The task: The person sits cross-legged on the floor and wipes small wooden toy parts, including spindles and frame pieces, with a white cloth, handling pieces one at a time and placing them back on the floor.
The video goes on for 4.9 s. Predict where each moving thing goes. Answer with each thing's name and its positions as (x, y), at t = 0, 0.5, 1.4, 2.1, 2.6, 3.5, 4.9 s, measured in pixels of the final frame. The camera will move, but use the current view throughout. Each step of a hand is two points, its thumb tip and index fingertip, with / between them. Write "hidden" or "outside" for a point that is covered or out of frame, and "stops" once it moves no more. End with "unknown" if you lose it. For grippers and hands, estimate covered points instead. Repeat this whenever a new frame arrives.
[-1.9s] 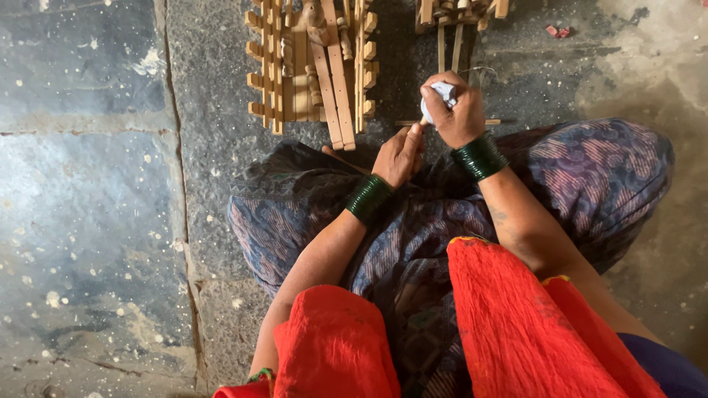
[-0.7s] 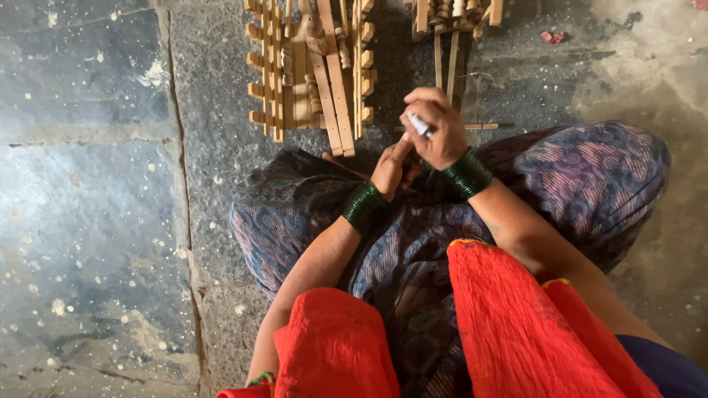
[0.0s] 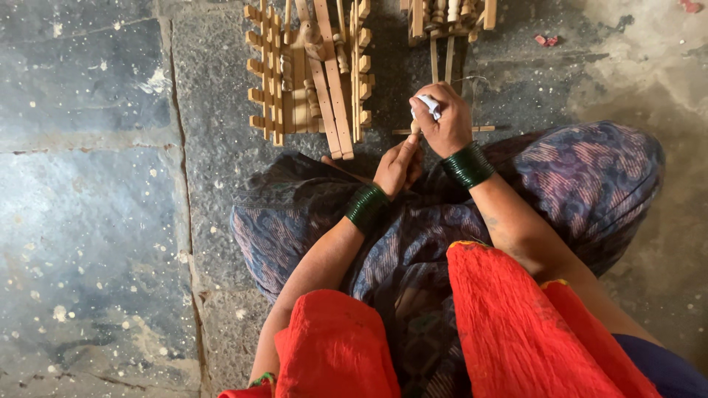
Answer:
white cloth: (428, 106) (440, 128) (410, 142) (452, 20) (455, 40) (325, 100) (332, 127)
turned wooden spindle: (415, 129) (411, 127) (375, 124) outside hidden hidden hidden
left hand: (410, 135)/(421, 156) (407, 135)/(405, 131) (359, 125)/(366, 108) (322, 104)/(321, 86) (308, 98)/(308, 79) (288, 97)/(281, 78) (308, 93)/(324, 86)
right hand: (414, 99)/(419, 98) (426, 125)/(415, 112) (396, 132)/(383, 120) (439, 4)/outside (443, 33)/(449, 20) (322, 94)/(322, 67) (315, 122)/(314, 111)

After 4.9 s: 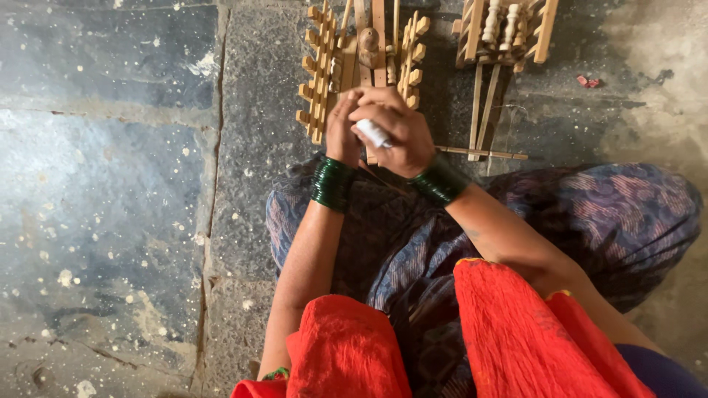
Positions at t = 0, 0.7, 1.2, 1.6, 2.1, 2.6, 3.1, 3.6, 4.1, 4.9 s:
white cloth: (373, 133) (387, 91) (399, 138) (437, 123) (453, 111) (439, 124) (452, 119) (446, 122) (416, 173) (443, 188)
turned wooden spindle: hidden (365, 118) (373, 106) (394, 103) (411, 108) (409, 110) (418, 106) (410, 97) (384, 76) (384, 77)
left hand: (349, 98)/(365, 94) (338, 90)/(369, 96) (361, 90)/(369, 78) (367, 96)/(364, 81) (404, 119)/(402, 99) (381, 98)/(395, 112) (408, 120)/(405, 103) (378, 98)/(389, 101) (375, 92)/(368, 73) (370, 96)/(364, 80)
right hand: (357, 125)/(359, 115) (373, 84)/(376, 81) (377, 143)/(378, 117) (418, 114)/(418, 105) (441, 102)/(436, 96) (413, 118)/(422, 101) (442, 99)/(434, 95) (420, 119)/(435, 92) (415, 178)/(417, 180) (411, 190)/(415, 190)

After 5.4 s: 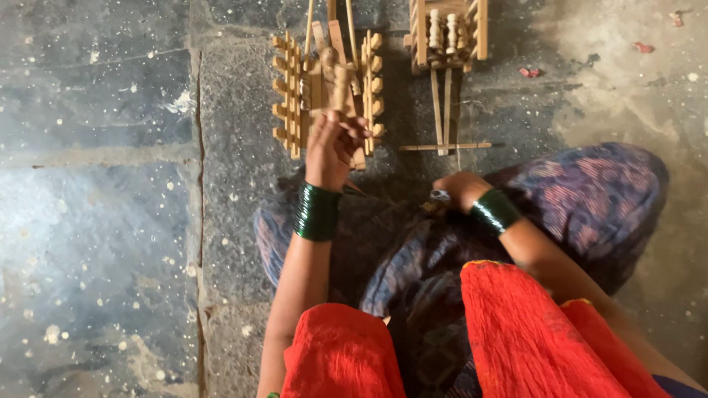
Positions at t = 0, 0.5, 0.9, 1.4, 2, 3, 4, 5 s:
white cloth: (439, 196) (448, 163) (456, 133) (385, 108) (376, 131) (420, 127) hidden hidden
turned wooden spindle: (338, 88) (355, 92) (354, 95) (378, 96) (381, 103) (381, 106) (380, 135) (404, 107)
left hand: (329, 112)/(341, 120) (347, 118)/(360, 115) (356, 119)/(357, 110) (365, 127)/(364, 98) (359, 130)/(370, 118) (373, 130)/(369, 118) (360, 119)/(357, 125) (363, 116)/(362, 116)
right hand: (441, 201)/(437, 194) (411, 210)/(408, 205) (460, 117)/(455, 110) (383, 111)/(389, 90) (380, 135)/(380, 122) (418, 121)/(421, 119) (387, 156)/(385, 139) (411, 135)/(398, 127)

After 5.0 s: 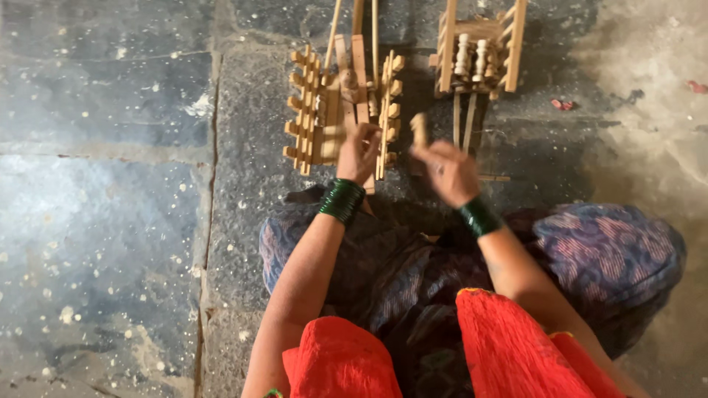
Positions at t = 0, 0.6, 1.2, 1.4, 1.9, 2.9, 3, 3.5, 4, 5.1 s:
white cloth: hidden (472, 106) (464, 144) (458, 142) (401, 158) (369, 162) (371, 148) (368, 162) (384, 156) (428, 134)
turned wooden spindle: (420, 134) (474, 54) stops
turned wooden spindle: (321, 107) (328, 113) (336, 120) (338, 122) (361, 124) (375, 125) (378, 127) (378, 130) (378, 129) (371, 137)
left hand: (379, 133)/(378, 133) (348, 133)/(331, 108) (336, 128)/(325, 113) (343, 118)/(335, 108) (357, 123)/(364, 90) (347, 109)/(380, 109) (346, 113)/(379, 113) (347, 111)/(386, 111) (351, 110)/(386, 111) (343, 107)/(382, 113)
right hand: (427, 156)/(414, 148) (475, 93)/(472, 74) (462, 122)/(466, 114) (458, 126)/(464, 113) (408, 152)/(402, 139) (373, 171)/(367, 170) (373, 163)/(364, 162) (366, 176)/(359, 178) (384, 173)/(382, 170) (424, 144)/(425, 140)

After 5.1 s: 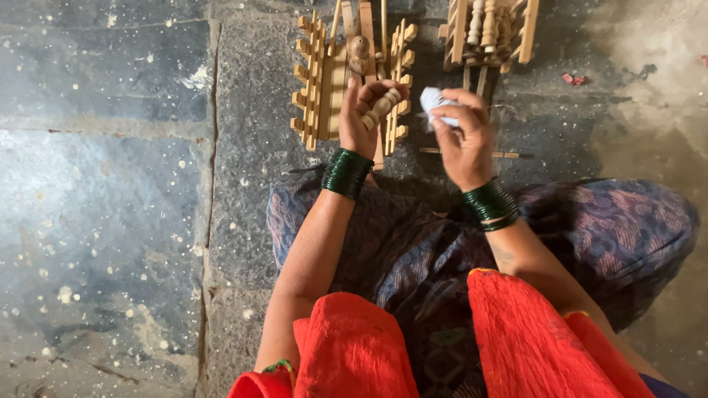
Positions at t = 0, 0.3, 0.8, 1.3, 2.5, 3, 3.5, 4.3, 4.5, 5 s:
white cloth: (438, 107) (411, 129) (433, 118) (433, 125) (477, 131) (487, 123) (470, 101) (441, 63) (433, 53) (475, 128)
turned wooden spindle: (381, 108) (391, 106) (409, 107) (421, 102) (447, 133) (440, 120) stops
turned wooden spindle: (381, 73) (381, 73) (381, 73) (381, 73) (381, 73) (381, 73) (384, 77) (396, 56) (413, 44) (453, 99)
left hand: (350, 79)/(390, 86) (357, 81)/(397, 81) (401, 94)/(400, 77) (408, 105)/(406, 71) (384, 112)/(381, 94) (400, 111)/(394, 90) (381, 98)/(370, 64) (383, 65)/(368, 51) (406, 59)/(394, 43) (450, 95)/(442, 84)
right hand: (433, 117)/(435, 114) (397, 146)/(407, 115) (417, 131)/(427, 110) (449, 116)/(440, 102) (457, 125)/(468, 127) (467, 116)/(475, 115) (403, 69)/(398, 38) (378, 61)/(392, 12) (411, 66)/(411, 30) (456, 111)/(463, 72)

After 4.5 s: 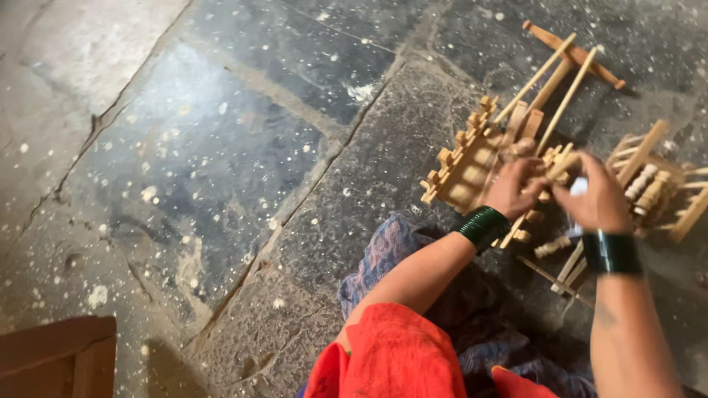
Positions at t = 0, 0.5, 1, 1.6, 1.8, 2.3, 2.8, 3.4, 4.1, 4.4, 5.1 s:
white cloth: (577, 188) (579, 272) (536, 286) (574, 255) (590, 242) (637, 204) (615, 236) (582, 269) (610, 260) (598, 258) (603, 268)
turned wooden spindle: (559, 168) (568, 233) hidden hidden hidden hidden hidden (545, 234) (569, 251) (533, 240) (557, 275)
left hand: (549, 179)/(543, 159) (573, 232)/(568, 217) (557, 250)/(551, 242) (647, 255)/(645, 242) (705, 220)/(697, 210) outside (629, 217)/(643, 181) (546, 288)/(588, 212) (572, 296)/(581, 228) (548, 284)/(538, 222) (562, 312)/(572, 245)
right hand: (550, 186)/(566, 157) (569, 247)/(593, 217) (571, 246)/(551, 236) (649, 236)/(614, 217) (706, 218)/(665, 193) outside (668, 183)/(644, 149) (606, 216)/(565, 186) (663, 224)/(621, 225) (630, 242)/(615, 227) (611, 252)/(597, 238)

